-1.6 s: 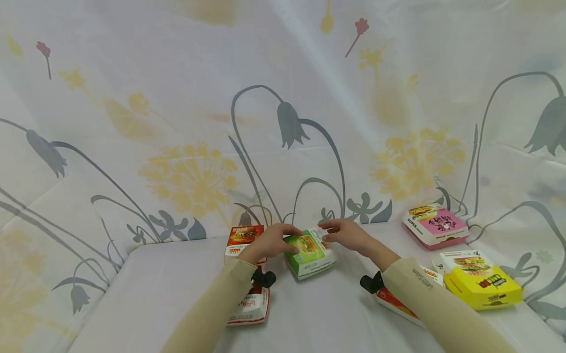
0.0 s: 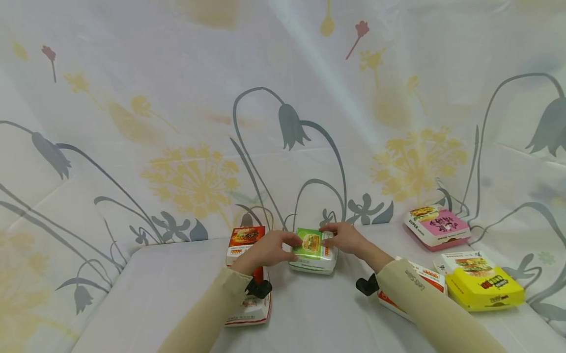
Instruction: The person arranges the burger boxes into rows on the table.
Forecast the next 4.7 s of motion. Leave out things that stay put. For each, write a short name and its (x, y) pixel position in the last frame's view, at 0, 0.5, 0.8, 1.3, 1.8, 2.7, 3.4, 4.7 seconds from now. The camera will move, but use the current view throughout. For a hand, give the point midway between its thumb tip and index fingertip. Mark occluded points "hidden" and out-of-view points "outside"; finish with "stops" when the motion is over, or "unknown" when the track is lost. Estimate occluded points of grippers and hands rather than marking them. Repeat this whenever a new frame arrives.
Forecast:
right hand: (322, 236) (327, 242) (327, 246) (328, 248) (321, 247) (318, 244) (319, 242) (382, 242)

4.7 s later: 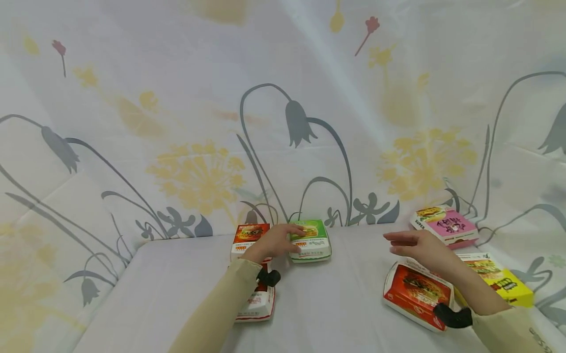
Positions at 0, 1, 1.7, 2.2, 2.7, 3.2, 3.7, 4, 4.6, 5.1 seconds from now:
red and white burger box: (418, 293) (420, 294) (409, 292) (388, 291) (368, 292) (345, 293) (326, 293) stops
left hand: (305, 243) (305, 243) (305, 243) (305, 243) (306, 243) (306, 242) (306, 242) (307, 241) (305, 244) (306, 271)
right hand: (388, 242) (419, 267) (411, 265) (393, 267) (374, 268) (353, 269) (335, 270) stops

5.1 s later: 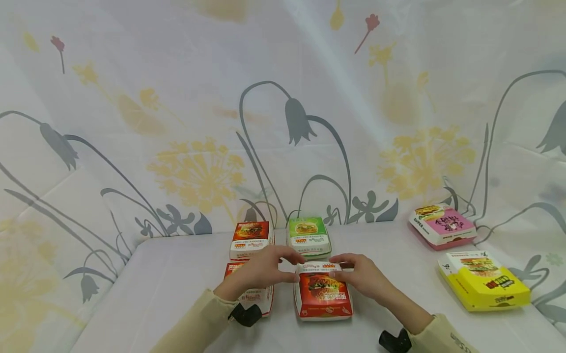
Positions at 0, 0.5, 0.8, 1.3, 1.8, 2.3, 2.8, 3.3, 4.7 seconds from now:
left hand: (305, 269) (312, 289) (312, 291) (304, 286) (303, 283) (301, 274) (300, 284) (304, 290) (308, 279)
right hand: (332, 267) (331, 267) (331, 267) (335, 268) (320, 268) (321, 271) (324, 274) (332, 279) (322, 290)

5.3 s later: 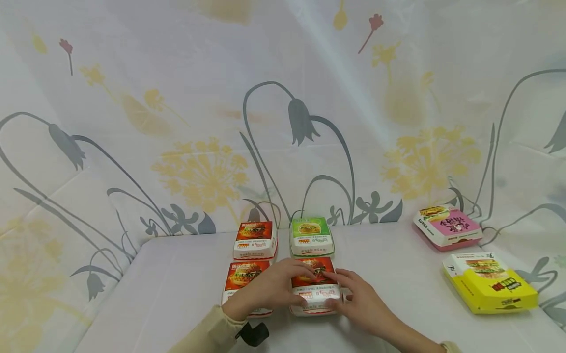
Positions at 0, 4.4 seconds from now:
pink and white burger box: (447, 227) (410, 237)
right hand: (326, 286) (426, 228)

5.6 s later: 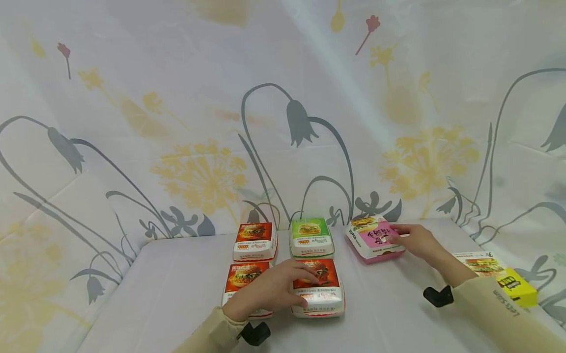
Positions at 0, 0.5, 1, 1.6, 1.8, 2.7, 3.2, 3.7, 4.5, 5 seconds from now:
left hand: (316, 293) (325, 265) (338, 236) (359, 239) (361, 242) (359, 241) (358, 243) (358, 244) stops
right hand: (391, 232) (386, 233) (386, 233) (385, 233) (384, 233) (385, 241) (389, 238) (384, 228) (388, 243) (385, 236)

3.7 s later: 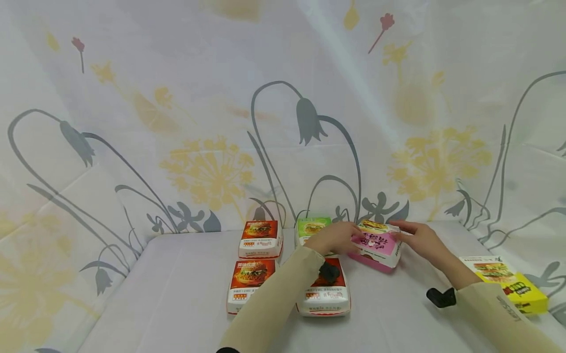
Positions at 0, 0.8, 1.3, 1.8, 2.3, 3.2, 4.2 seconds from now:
right hand: (391, 229) (394, 245) (392, 237) (387, 231) (387, 234) (392, 238) (394, 241)

